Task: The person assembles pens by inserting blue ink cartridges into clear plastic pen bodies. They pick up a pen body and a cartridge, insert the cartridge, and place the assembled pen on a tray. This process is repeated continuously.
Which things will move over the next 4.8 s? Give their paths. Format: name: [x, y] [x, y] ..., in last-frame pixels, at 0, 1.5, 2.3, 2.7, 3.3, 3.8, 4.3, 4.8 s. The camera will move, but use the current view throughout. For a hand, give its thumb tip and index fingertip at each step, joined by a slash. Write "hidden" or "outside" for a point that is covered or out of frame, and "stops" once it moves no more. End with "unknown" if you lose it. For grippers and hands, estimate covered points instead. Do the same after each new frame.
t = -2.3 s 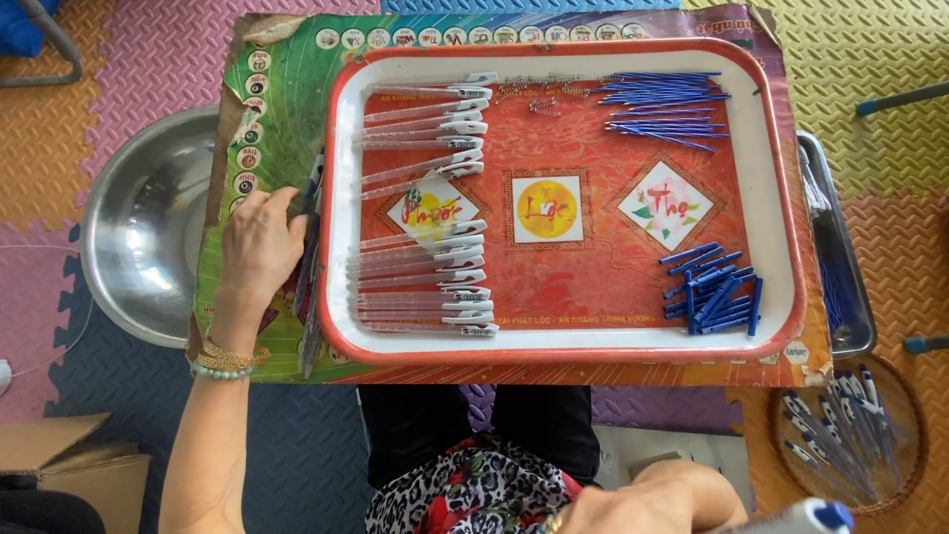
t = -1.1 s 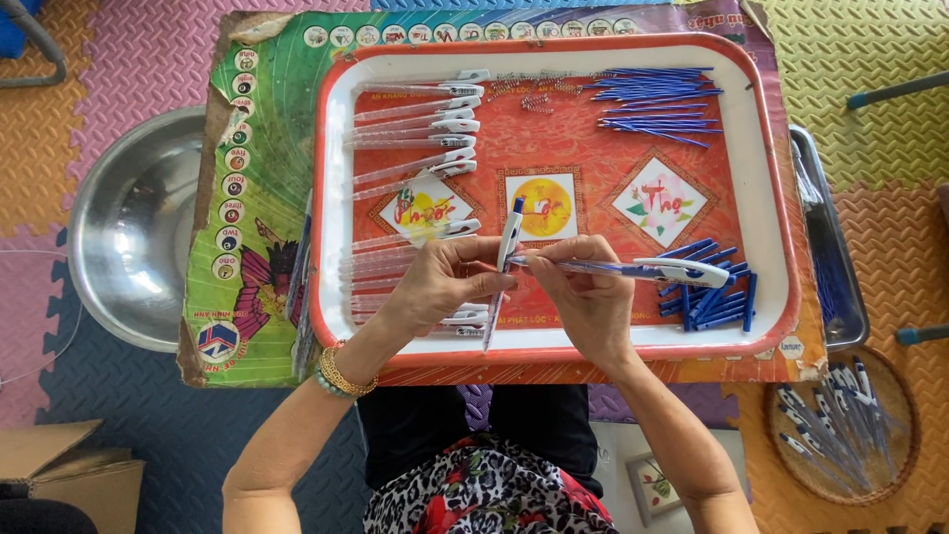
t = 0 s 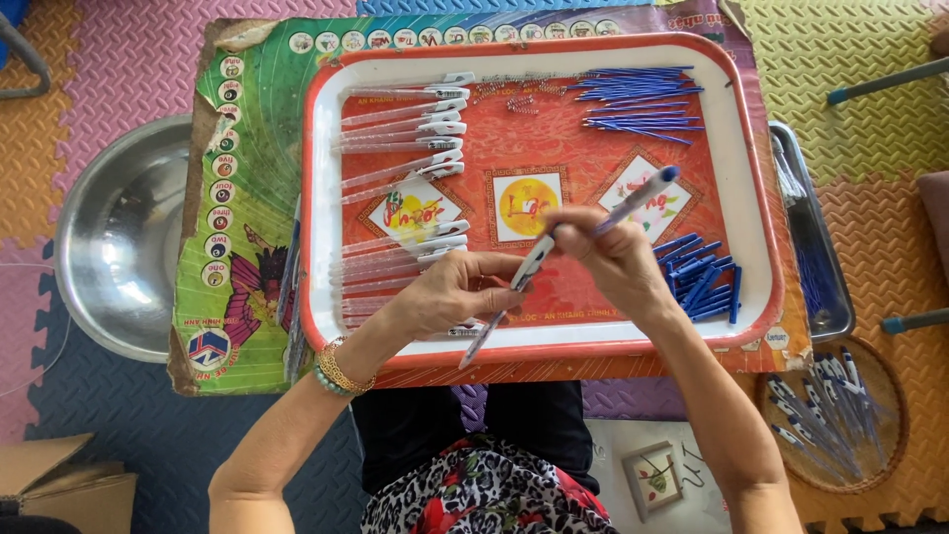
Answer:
blue and white ballpoint pen: [620, 212] [756, 77] [635, 218] [664, 233] [710, 230] [693, 252] [620, 247] [607, 264]
clear pen with white clip: [509, 297] [495, 132] [420, 206] [409, 224] stops
clear pen with white clip: hidden hidden hidden hidden [296, 245] [399, 232] [503, 259] [505, 263]
blue pen plunger: [552, 231] [629, 183] hidden hidden hidden hidden hidden hidden
blue pen plunger: hidden hidden hidden hidden hidden [388, 149] [512, 189] [518, 191]
left hand: [519, 301]/[532, 269] [489, 142]/[496, 144] [424, 216]/[440, 197] [384, 207]/[400, 188] [293, 249]/[295, 231] [400, 240]/[411, 205] [509, 271]/[521, 232] [517, 270]/[521, 237]
right hand: [565, 226]/[548, 220] [700, 102]/[694, 116] [649, 221]/[637, 205] [678, 243]/[676, 225] [684, 235]/[670, 248] [616, 246]/[602, 255] [532, 246]/[543, 236] [521, 252]/[534, 249]

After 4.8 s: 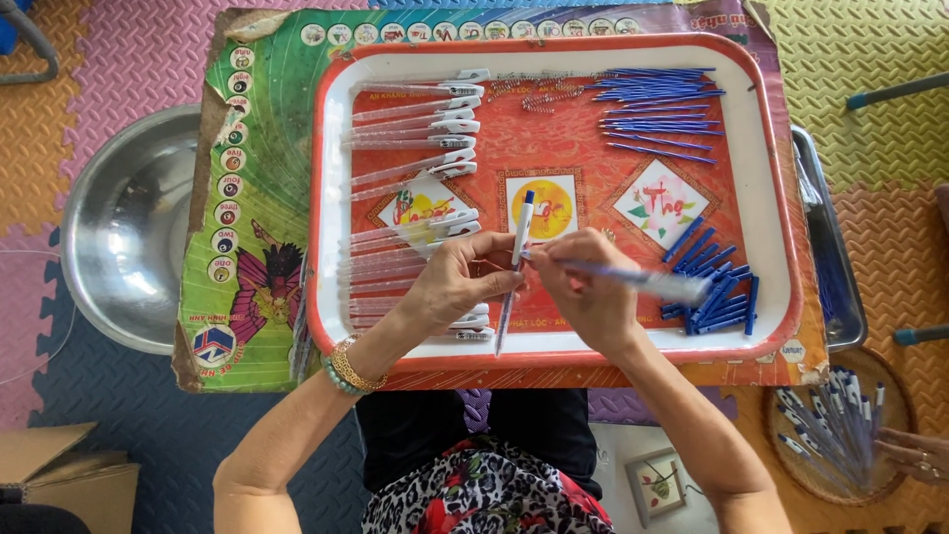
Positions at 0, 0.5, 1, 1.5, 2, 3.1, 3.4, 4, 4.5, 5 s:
blue and white ballpoint pen: [620, 276] [664, 214] [799, 149] [693, 191] [681, 174] [698, 149] [693, 153] [671, 158] [691, 160] [667, 166]
clear pen with white clip: [515, 270] [533, 290] [521, 332] [533, 230] [496, 157] [473, 110] [468, 110] [408, 211] [403, 192] [392, 147]
blue pen plunger: [529, 197] [582, 224] [700, 199] hidden hidden hidden hidden hidden hidden hidden
thin blue ink cartridge: hidden hidden hidden [624, 231] [605, 194] [646, 161] [646, 161] hidden hidden hidden
left hand: [526, 279]/[531, 244] [540, 296]/[558, 263] [533, 340]/[568, 270] [546, 228]/[563, 223] [512, 165]/[517, 179] [492, 143]/[489, 141] [495, 148]/[490, 152] [413, 218]/[423, 197] [409, 208]/[412, 179] [409, 163]/[393, 128]
right hand: [531, 260]/[545, 258] [604, 219]/[591, 196] [740, 173]/[721, 196] [643, 210]/[612, 207] [632, 199]/[617, 192] [677, 157]/[692, 178] [674, 161]/[689, 181] [686, 162]/[671, 141] [699, 167]/[689, 152] [673, 171]/[672, 154]

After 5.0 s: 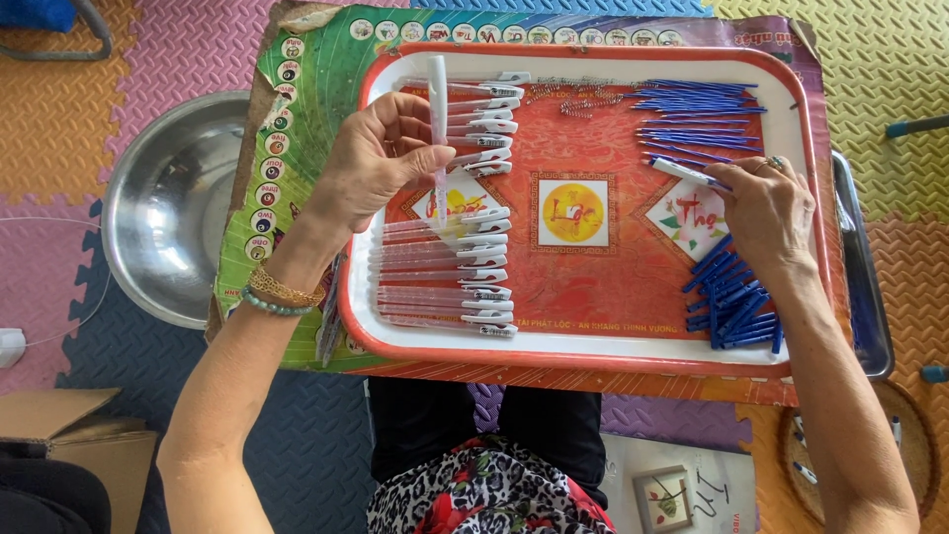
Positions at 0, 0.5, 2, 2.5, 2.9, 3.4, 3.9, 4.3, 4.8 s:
blue and white ballpoint pen: [703, 179] [687, 189] [729, 221] [805, 247] [722, 278] [638, 279] [635, 288] [673, 332] [643, 203]
clear pen with white clip: [439, 141] [433, 210] [443, 208] stops
clear pen with white clip: hidden hidden [327, 257] [287, 259] [432, 267] [519, 291] [523, 291] [529, 299] [544, 334]
blue pen plunger: hidden hidden hidden [302, 194] [436, 182] [536, 218] [536, 218] [562, 230] [595, 270]
left hand: [453, 157]/[441, 123] [435, 209]/[451, 204] [328, 311]/[331, 251] [293, 256]/[279, 221] [432, 263]/[449, 233] [526, 290]/[544, 260] [531, 292]/[543, 256] [537, 299]/[553, 265] [551, 345]/[580, 283]
right hand: [708, 184]/[708, 167] [703, 192]/[692, 175] [709, 222]/[722, 239] [772, 242]/[722, 243] [638, 275]/[633, 268] [561, 273]/[570, 267] [552, 273]/[563, 270] [571, 287]/[567, 294] [608, 241]/[596, 266]

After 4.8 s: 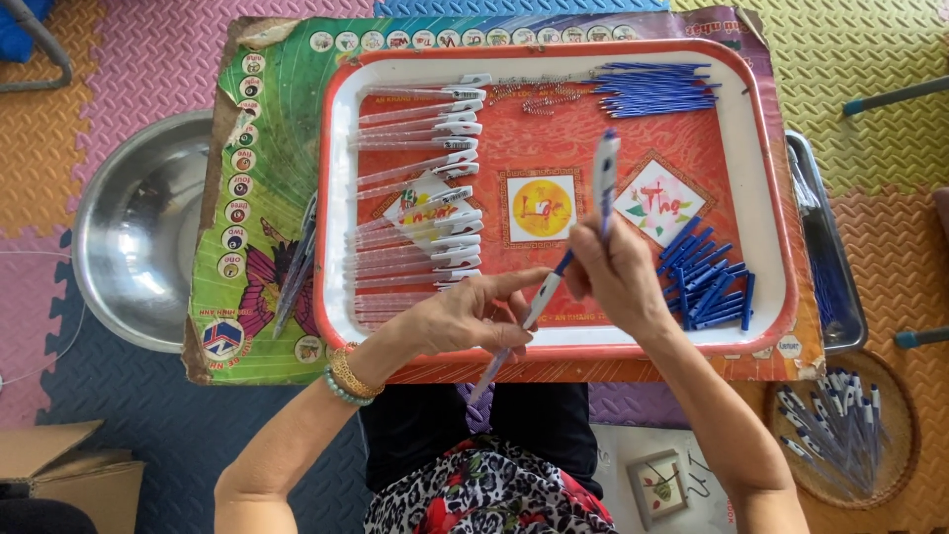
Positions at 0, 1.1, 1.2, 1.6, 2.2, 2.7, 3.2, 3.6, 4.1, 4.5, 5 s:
blue and white ballpoint pen: [605, 193] [619, 191] [638, 188] [661, 172] [684, 127] [667, 130] [669, 134] [718, 147] [708, 277] [624, 284] [612, 289]
clear pen with white clip: [520, 328] [498, 200] [476, 209] [456, 221] [476, 172] [403, 204] [414, 201] [414, 201] hidden hidden hidden
clear pen with white clip: hidden hidden hidden hidden hidden hidden [298, 261] [296, 259] [364, 257] [491, 299] [499, 307]
thin blue ink cartridge: hidden [606, 232] [609, 226] [628, 191] [662, 125] [656, 121] stops
left hand: [527, 338]/[552, 275] [509, 210]/[528, 220] [487, 210]/[510, 218] [473, 220]/[486, 227] [506, 170]/[502, 172] [408, 206]/[421, 183] [309, 238]/[292, 204] [304, 257]/[299, 233] [374, 273]/[371, 223] [494, 295]/[510, 257] [502, 307]/[518, 269]
right hand: [575, 232]/[566, 257] [598, 214]/[589, 214] [613, 217]/[608, 213] [651, 193]/[649, 187] [697, 138]/[689, 134] [681, 140]/[670, 126] [681, 147]/[675, 133] [696, 157]/[685, 158] [654, 252]/[615, 273] [536, 277]/[546, 271] [525, 284]/[533, 281]

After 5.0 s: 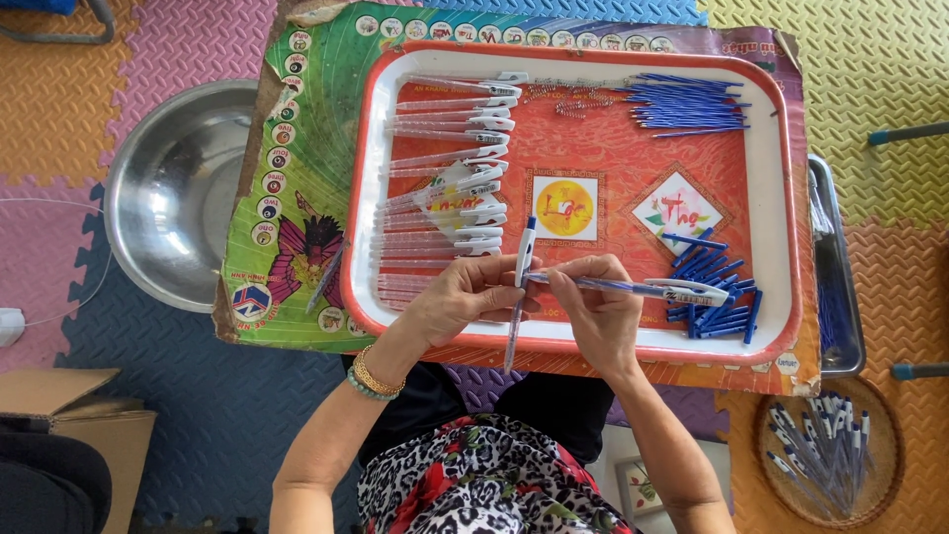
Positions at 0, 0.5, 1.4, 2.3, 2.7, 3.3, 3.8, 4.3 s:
blue and white ballpoint pen: [630, 288] [591, 354] [817, 173] [722, 180] [685, 188] [747, 139] [709, 181] [711, 187]
clear pen with white clip: [519, 294] [520, 290] [515, 326] [526, 173] [521, 179] [550, 165] [444, 176] [450, 171]
blue pen plunger: [531, 224] [532, 221] [698, 224] hidden hidden hidden hidden hidden
thin blue ink cartridge: hidden hidden hidden [631, 197] [641, 190] [678, 157] [672, 142] [672, 142]
left hand: [523, 294]/[541, 260] [530, 287]/[538, 253] [525, 325]/[550, 287] [540, 179]/[541, 192] [550, 184]/[553, 189] [571, 177]/[572, 170] [463, 191]/[477, 174] [477, 213]/[484, 153]
right hand: [547, 275]/[555, 272] [532, 286]/[537, 288] [756, 192]/[735, 211] [663, 207]/[652, 205] [682, 198]/[684, 191] [712, 160]/[711, 158] [697, 191]/[703, 176] [690, 195]/[686, 182]

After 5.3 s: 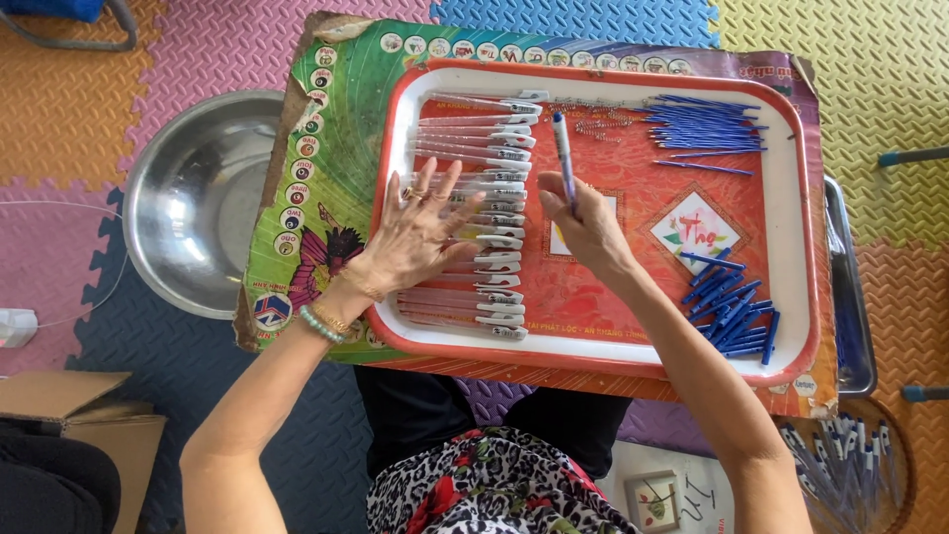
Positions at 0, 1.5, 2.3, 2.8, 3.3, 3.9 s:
blue and white ballpoint pen: [565, 166] [656, 258] [632, 270] [635, 278] [626, 333] [721, 211]
clear pen with white clip: hidden [414, 256] [517, 289] [515, 308] [511, 323] [537, 385]
blue pen plunger: hidden [420, 175] [532, 209] [541, 227] [542, 245] [629, 274]
left hand: [479, 250]/[490, 190] [421, 265]/[427, 234] [519, 287]/[536, 252] [527, 303]/[539, 258] [520, 316]/[535, 277] [551, 371]/[581, 309]
right hand: [544, 195]/[540, 181] [587, 248]/[569, 279] [544, 264]/[551, 256] [552, 274]/[559, 270] [544, 303]/[546, 312] [677, 231]/[655, 247]

